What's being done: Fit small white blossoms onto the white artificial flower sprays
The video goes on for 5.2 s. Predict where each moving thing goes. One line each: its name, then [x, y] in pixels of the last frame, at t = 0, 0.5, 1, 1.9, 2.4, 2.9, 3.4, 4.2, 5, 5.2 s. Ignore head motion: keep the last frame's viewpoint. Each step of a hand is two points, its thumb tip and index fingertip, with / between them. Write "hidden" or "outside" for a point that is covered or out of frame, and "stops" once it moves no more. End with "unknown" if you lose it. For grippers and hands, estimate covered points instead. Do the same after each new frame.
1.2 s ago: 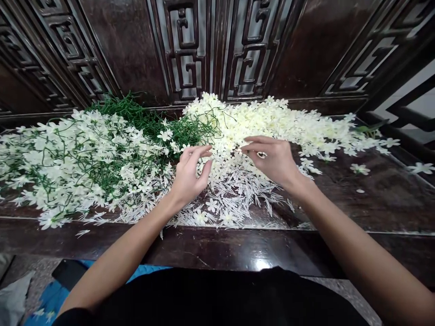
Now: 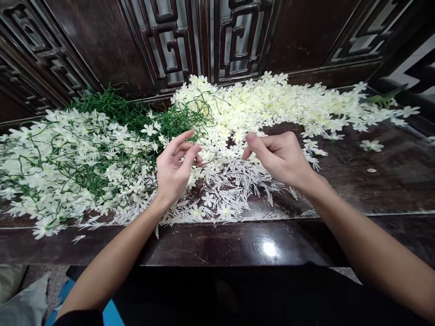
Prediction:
small white blossom: hidden hidden hidden [217, 159] [218, 163] [217, 163] [213, 158] [216, 158] [224, 165] [224, 165]
left hand: [199, 150]/[196, 133] [198, 148]/[190, 137] [197, 149]/[194, 142] [214, 164]/[216, 157] [220, 167]/[220, 162] [219, 168]/[218, 161] [214, 163]/[214, 155] [216, 162]/[217, 161] [223, 169]/[224, 162] [225, 170]/[224, 163]
right hand: [243, 138]/[251, 168] [225, 173]/[222, 172] [233, 175]/[214, 174] [228, 166]/[216, 163] [229, 169]/[222, 163] [230, 182]/[221, 182] [232, 167]/[228, 167] [233, 164]/[229, 161] [231, 168]/[230, 173] [227, 173]/[225, 177]

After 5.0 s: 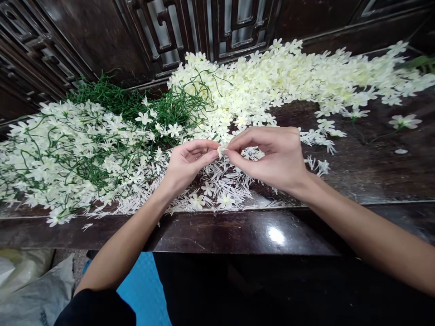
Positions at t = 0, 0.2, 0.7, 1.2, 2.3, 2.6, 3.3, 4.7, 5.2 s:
thin green stem sprig: hidden hidden hidden [209, 145] [217, 155] [218, 156] [218, 158] [218, 150] [218, 152]
left hand: [221, 156]/[221, 148] [222, 157]/[222, 150] [220, 154]/[219, 150] [217, 149]/[217, 142] [219, 153]/[222, 161] [221, 158]/[225, 163] [222, 161]/[227, 163] [219, 154]/[222, 153] [219, 153]/[222, 156]
right hand: [228, 155]/[226, 160] [224, 160]/[221, 164] [218, 166]/[216, 149] [222, 155]/[227, 153] [225, 155]/[221, 160] [227, 155]/[221, 162] [228, 156]/[220, 166] [226, 156]/[217, 155] [226, 157]/[220, 158]

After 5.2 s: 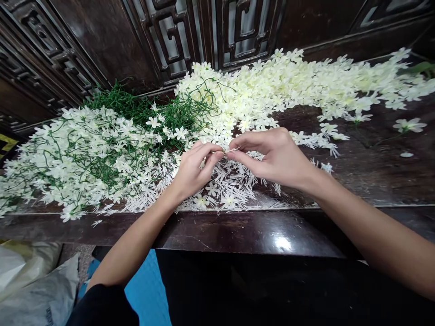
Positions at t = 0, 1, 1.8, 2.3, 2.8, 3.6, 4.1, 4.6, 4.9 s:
thin green stem sprig: [222, 153] [221, 153] [222, 159] [221, 162] [220, 159] [221, 157] [220, 159] [220, 158] [217, 151]
small white blossom: [226, 149] [228, 152] [226, 155] [225, 161] [226, 157] [225, 156] [224, 159] [226, 156] [224, 147]
white spiky stamen piece: [231, 149] [232, 151] [231, 154] [230, 162] [230, 159] [230, 155] [229, 159] [230, 157] [229, 146]
left hand: [223, 154]/[226, 157] [220, 149]/[219, 171] [224, 159]/[225, 170] [223, 163]/[224, 174] [229, 167]/[224, 164] [223, 160]/[220, 171] [223, 164]/[217, 173] [225, 164]/[225, 163] [218, 154]/[220, 155]
right hand: [230, 157]/[225, 158] [233, 154]/[226, 159] [232, 157]/[224, 164] [233, 161]/[221, 170] unknown

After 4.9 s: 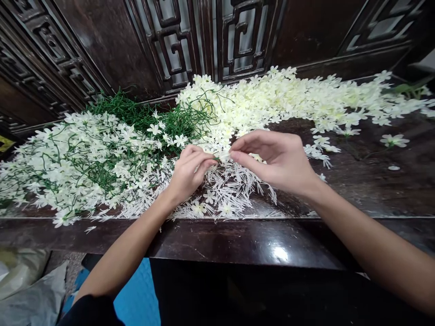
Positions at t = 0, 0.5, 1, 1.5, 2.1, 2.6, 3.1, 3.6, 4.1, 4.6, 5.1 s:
thin green stem sprig: [215, 159] [180, 147] hidden hidden hidden hidden hidden hidden hidden hidden hidden
small white blossom: [223, 156] [192, 153] hidden hidden hidden hidden hidden hidden hidden hidden hidden
small white blossom: hidden hidden [221, 158] [220, 161] [216, 163] [210, 154] [220, 157] [213, 168] [220, 162] stops
left hand: [217, 163]/[219, 163] [193, 140]/[186, 139] [224, 168]/[224, 155] [225, 168]/[224, 158] [220, 166]/[223, 164] [214, 157]/[214, 153] [219, 162]/[221, 155] [214, 170]/[216, 171] [219, 167]/[217, 166] [219, 165]/[224, 161] [221, 165]/[223, 160]
right hand: [234, 159]/[232, 155] [235, 165]/[225, 165] [225, 164]/[220, 157] [224, 165]/[221, 158] [224, 169]/[217, 167] [223, 189]/[210, 187] [230, 167]/[224, 166] [229, 166]/[221, 169] [230, 167]/[221, 167] [232, 166]/[225, 168] [229, 167]/[222, 170]

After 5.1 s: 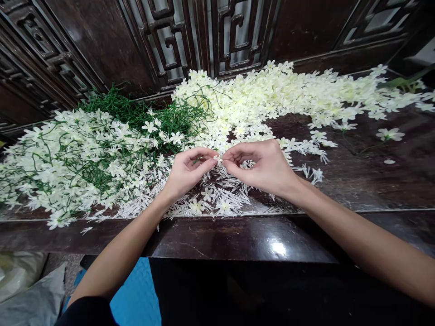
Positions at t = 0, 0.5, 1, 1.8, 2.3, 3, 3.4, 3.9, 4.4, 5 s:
small white blossom: [218, 158] [219, 160] [218, 160] [219, 161] [222, 159] [227, 152] [221, 158] stops
white spiky stamen piece: [222, 159] [221, 159] [221, 157] [222, 158] [224, 156] [228, 150] [223, 155] [223, 156] [224, 159] [223, 153]
left hand: [218, 162]/[220, 157] [220, 163]/[221, 158] [219, 162]/[220, 157] [220, 165]/[226, 160] [220, 165]/[222, 154] [210, 152]/[214, 144] [219, 163]/[218, 152] [218, 163]/[218, 150] [220, 164]/[219, 152] [190, 138]/[202, 137]
right hand: [226, 164]/[219, 167] [226, 164]/[219, 169] [224, 162]/[229, 157] [223, 164]/[230, 160] [216, 172]/[210, 163] [221, 163]/[224, 162] [220, 166]/[220, 161] [221, 167]/[221, 163] [221, 180]/[210, 160] [218, 166]/[221, 168]

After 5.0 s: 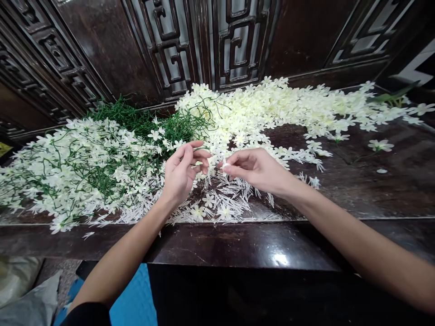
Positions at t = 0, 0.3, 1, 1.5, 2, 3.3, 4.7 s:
thin green stem sprig: [199, 158] [208, 167] [214, 165] [218, 163] [217, 166] [219, 169] [220, 171]
small white blossom: [225, 166] [219, 178] [225, 167] [226, 161] [224, 166] stops
white spiky stamen piece: [224, 160] [221, 175] [225, 164] [228, 155] [226, 161] [225, 167] [227, 170]
left hand: [194, 146]/[205, 146] [202, 148]/[213, 149] [223, 177]/[231, 162] [219, 170]/[222, 164] [212, 166]/[220, 164] [216, 170]/[222, 171] [218, 173]/[222, 176]
right hand: [220, 173]/[222, 175] [216, 183]/[216, 186] [220, 174]/[216, 171] [224, 165]/[222, 160] [223, 167]/[220, 166] [229, 167]/[221, 176] [232, 169]/[220, 178]

